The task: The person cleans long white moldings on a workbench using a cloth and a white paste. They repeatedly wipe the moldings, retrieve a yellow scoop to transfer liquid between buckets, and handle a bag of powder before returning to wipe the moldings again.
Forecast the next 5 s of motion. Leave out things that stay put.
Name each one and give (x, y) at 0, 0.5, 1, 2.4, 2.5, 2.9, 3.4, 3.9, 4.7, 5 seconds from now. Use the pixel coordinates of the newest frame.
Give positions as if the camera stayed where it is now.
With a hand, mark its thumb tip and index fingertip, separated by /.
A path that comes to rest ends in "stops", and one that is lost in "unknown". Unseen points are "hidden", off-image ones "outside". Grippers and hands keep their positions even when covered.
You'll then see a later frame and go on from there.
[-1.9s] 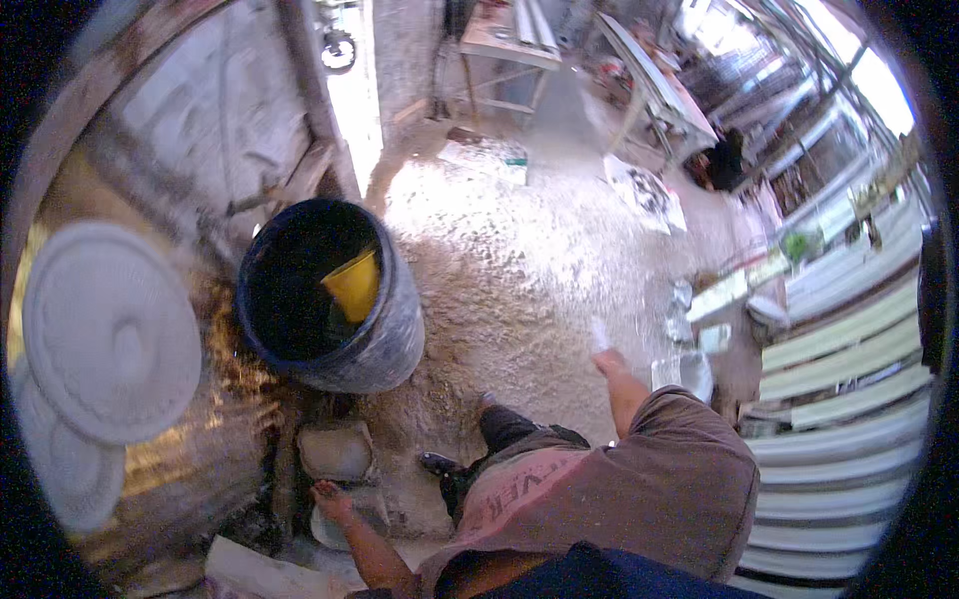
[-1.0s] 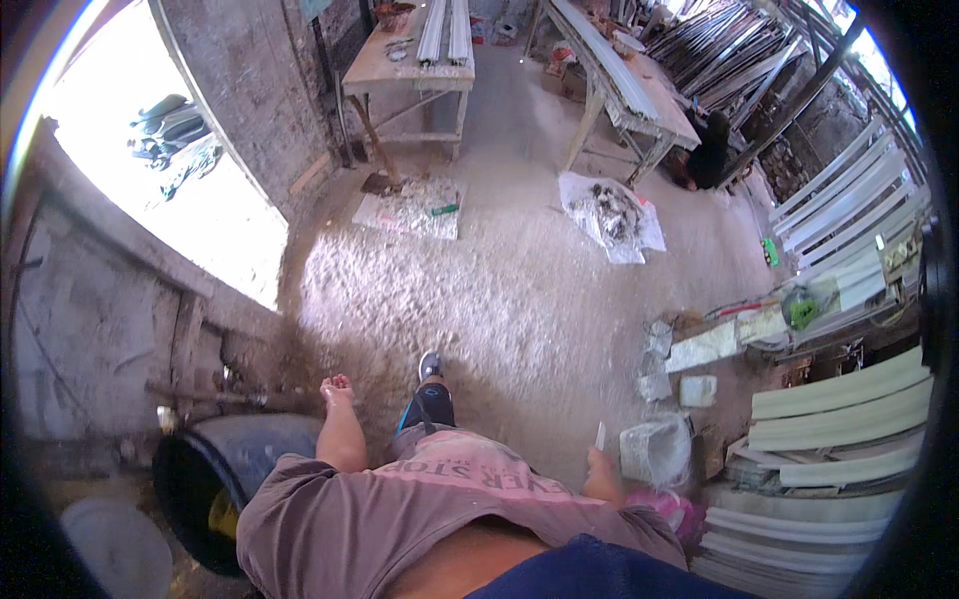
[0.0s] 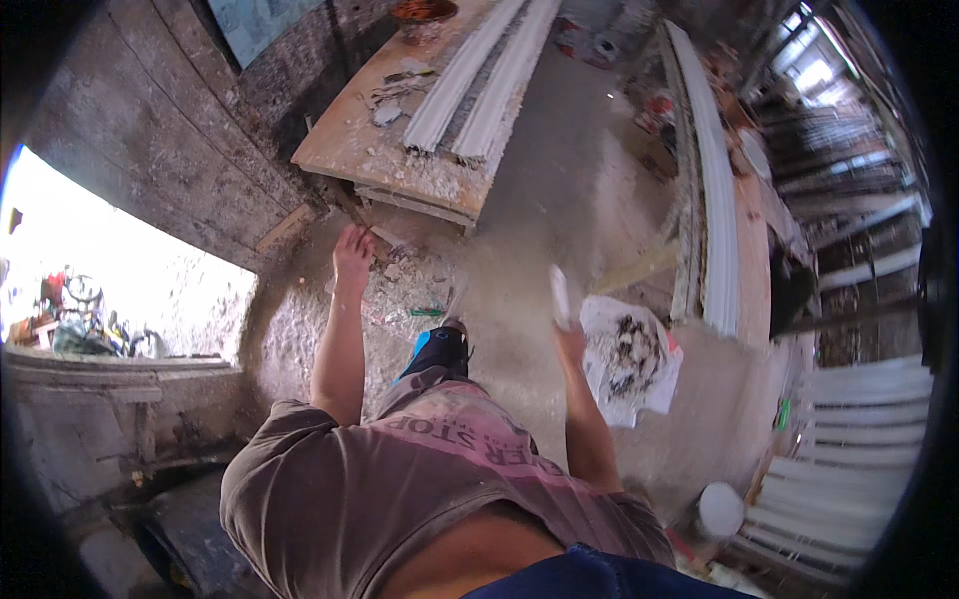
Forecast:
small blue scraper: hidden hidden hidden (706, 281) (700, 296) (686, 333) (707, 374) (723, 341) (743, 204) (743, 227)
flat white tool: (559, 295) (329, 131) (363, 126) hidden hidden hidden hidden hidden hidden hidden
left hand: (344, 233)/(353, 227) (345, 130)/(332, 138) (376, 133)/(361, 125) (722, 174)/(745, 175) (728, 179)/(749, 181) (750, 202)/(769, 209) (746, 211)/(758, 219) (738, 199)/(750, 208) (737, 198)/(734, 206) (738, 194)/(742, 197)
right hand: (551, 322)/(567, 319) (488, 123)/(494, 110) (642, 198)/(640, 205) (718, 291)/(715, 288) (712, 309)/(707, 305) (699, 347)/(692, 347) (711, 366)/(705, 378) (724, 336)/(718, 344) (739, 198)/(742, 203) (742, 232)/(744, 230)

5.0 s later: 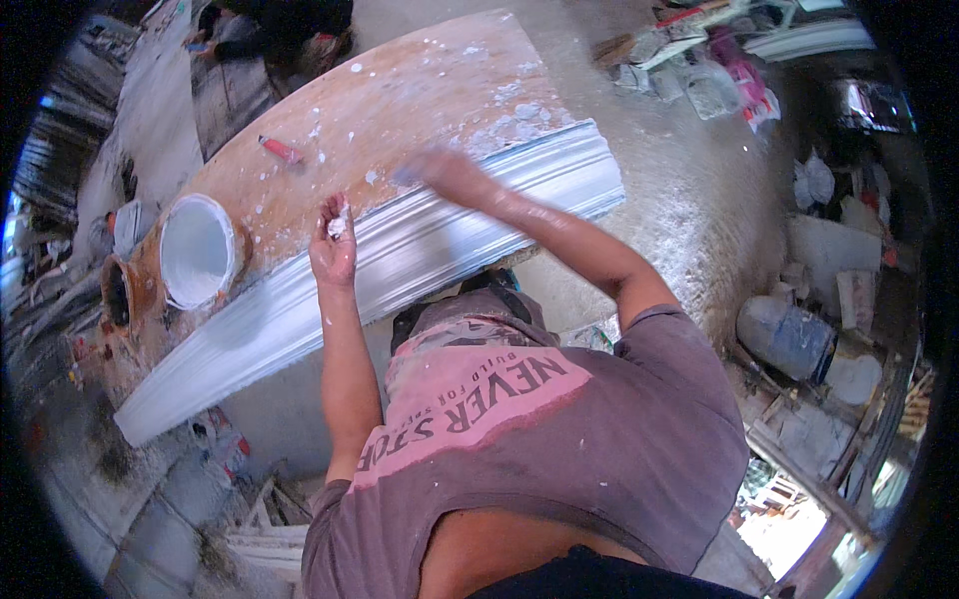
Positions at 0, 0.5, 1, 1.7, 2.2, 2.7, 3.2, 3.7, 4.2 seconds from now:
small blue scraper: (405, 175) (392, 165) (381, 157) (401, 187) (588, 103) (367, 179) (260, 304) (391, 203) (354, 215)
lump of white plaster paste: (337, 226) (321, 287) (306, 265) (374, 168) (357, 207) (271, 308) (278, 322) (258, 299) (231, 331)
left hand: (320, 213)/(323, 204) (302, 281)/(302, 272) (285, 258)/(289, 248) (355, 161)/(373, 150) (333, 199)/(340, 192) (254, 304)/(256, 297) (249, 305)/(272, 303) (246, 289)/(254, 283) (219, 324)/(226, 315)
right hand: (422, 175)/(406, 169) (479, 121)/(484, 127) (375, 155)/(382, 156) (429, 198)/(413, 185) (590, 105)/(593, 105) (350, 199)/(356, 196) (266, 314)/(254, 301) (382, 210)/(391, 200) (352, 217)/(364, 216)

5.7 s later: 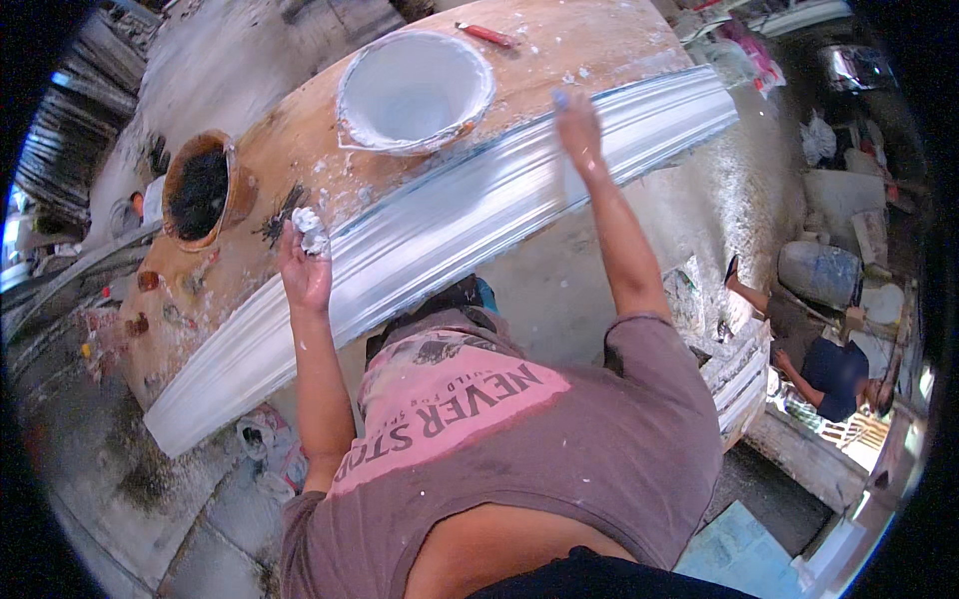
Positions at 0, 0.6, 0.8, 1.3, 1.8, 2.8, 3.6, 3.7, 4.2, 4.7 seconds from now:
small blue scraper: (560, 100) (306, 224) (250, 266) (217, 344) (318, 262) hidden (177, 389) (178, 390) (182, 394) (198, 385)
lump of white plaster paste: (310, 231) (256, 308) (238, 332) (240, 336) (230, 317) (199, 382) (200, 379) (199, 380) (198, 379) (186, 372)
left hand: (285, 226)/(297, 216) (235, 305)/(242, 293) (221, 327)/(227, 315) (212, 321)/(236, 308) (212, 312)/(219, 303) (185, 377)/(190, 371) (175, 366)/(192, 354) (175, 366)/(189, 354) (182, 368)/(186, 359) (176, 369)/(178, 361)
right hand: (559, 106)/(560, 102) (330, 214)/(332, 213) (260, 274)/(264, 269) (221, 346)/(210, 339) (313, 273)/(315, 258) (248, 293)/(253, 291) (186, 391)/(169, 383) (185, 389)/(168, 384) (193, 391)/(172, 389) (204, 385)/(192, 378)

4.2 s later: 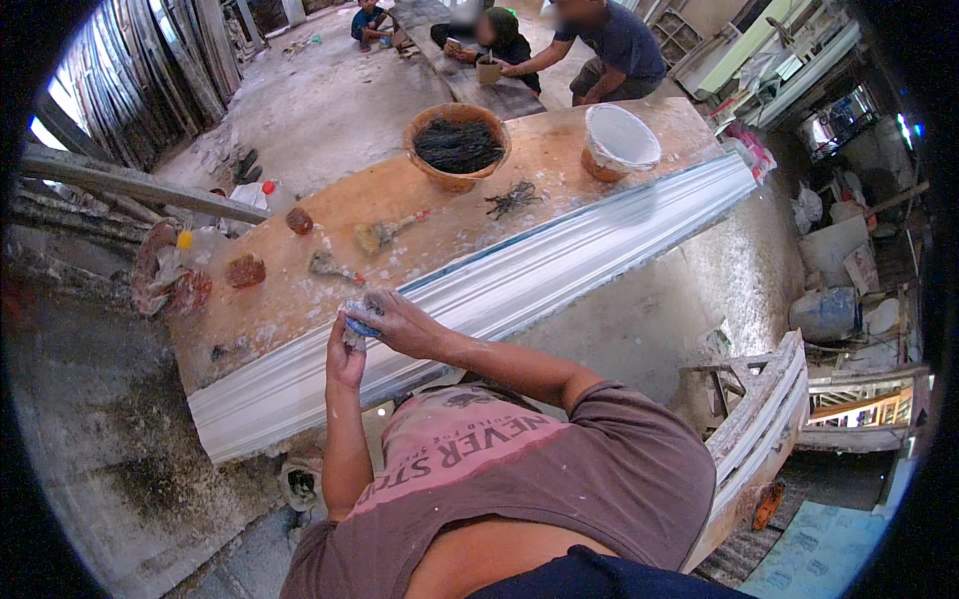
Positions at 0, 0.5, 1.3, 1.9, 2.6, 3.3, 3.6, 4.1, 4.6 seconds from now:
small blue scraper: (361, 325) (383, 326) (545, 205) (463, 244) (321, 318) (487, 248) (506, 235) (358, 300) (247, 346)
lump of white plaster paste: (355, 335) (337, 325) (344, 324) (300, 360) (330, 339) (338, 319) (326, 339) (268, 375) (239, 386)
left hand: (340, 314)/(347, 307) (326, 315)/(329, 309) (330, 313)/(334, 307) (287, 353)/(288, 346) (302, 322)/(326, 316) (318, 307)/(326, 300) (305, 329)/(313, 324) (252, 362)/(258, 358) (221, 376)/(230, 369)
right hand: (377, 328)/(353, 311) (393, 327)/(380, 313) (545, 209)/(551, 214) (331, 305)/(337, 302) (323, 329)/(315, 311) (484, 255)/(485, 244) (503, 240)/(513, 242) (362, 305)/(365, 306) (249, 351)/(255, 342)

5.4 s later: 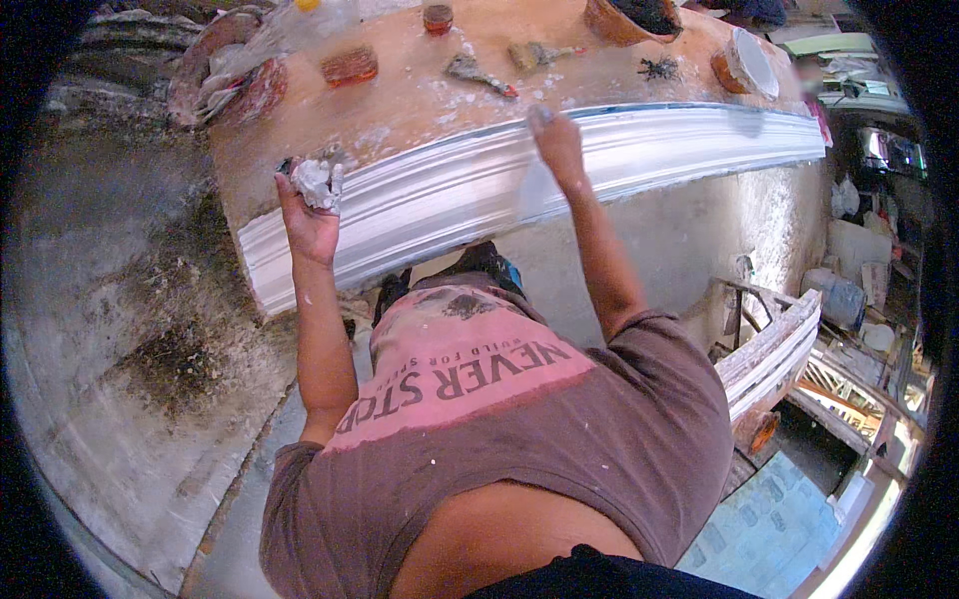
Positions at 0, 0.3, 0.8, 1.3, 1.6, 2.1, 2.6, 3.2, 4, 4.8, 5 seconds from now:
small blue scraper: (538, 115) (479, 126) (245, 218) (264, 245) (539, 78) (463, 119) (369, 176) (245, 279) (271, 304) (432, 225) (504, 191)
lump of white plaster paste: (316, 183) (257, 251) (241, 256) (231, 251) (221, 249) (227, 286) (246, 297) (256, 276) (347, 348) (423, 380) (435, 369)
left hand: (279, 178)/(301, 161) (239, 241)/(241, 237) (230, 249)/(228, 245) (213, 249)/(218, 240) (202, 250)/(208, 237) (212, 289)/(212, 281) (226, 295)/(231, 286) (231, 266)/(239, 254) (332, 358)/(328, 348) (409, 389)/(404, 382) (418, 383)/(414, 371)
right hand: (531, 116)/(538, 117) (468, 132)/(488, 134) (247, 227)/(253, 224) (277, 241)/(261, 235) (533, 85)/(546, 89) (465, 123)/(463, 119) (233, 230)/(238, 225) (259, 275)/(232, 276) (279, 296)/(274, 293) (430, 227)/(425, 217) (509, 193)/(502, 186)

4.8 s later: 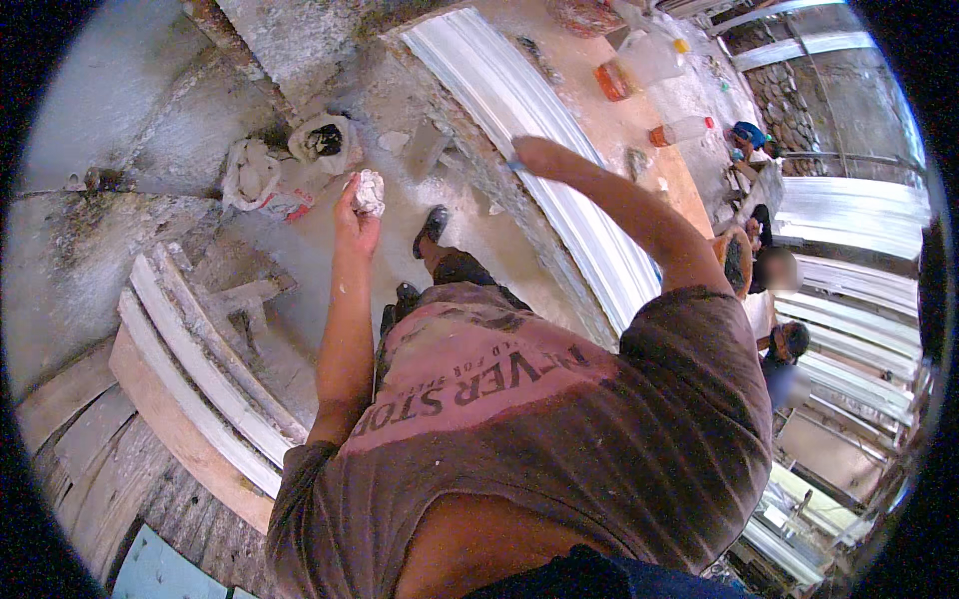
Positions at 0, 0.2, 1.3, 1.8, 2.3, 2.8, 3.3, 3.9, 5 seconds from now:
small blue scraper: (517, 165) (562, 218) (456, 94) (618, 318) (487, 204) (518, 219) (540, 230) (646, 404) (576, 261)
lump of white plaster paste: (369, 192) (387, 199) (351, 211) (437, 232) (478, 209) (328, 210) (383, 269) (529, 352) (524, 400)
left hand: (356, 177)/(360, 173) (369, 184)/(379, 179) (335, 199)/(340, 193) (423, 215)/(434, 212) (471, 174)/(481, 177) (304, 203)/(310, 195) (366, 265)/(372, 252) (521, 340)/(528, 336) (522, 399)/(516, 388)
right hand: (516, 162)/(521, 157) (563, 221)/(565, 215) (467, 93)/(467, 90) (623, 322)/(624, 317) (510, 209)/(488, 182) (398, 57)/(390, 51) (541, 223)/(538, 212) (652, 405)/(646, 399) (584, 265)/(584, 257)

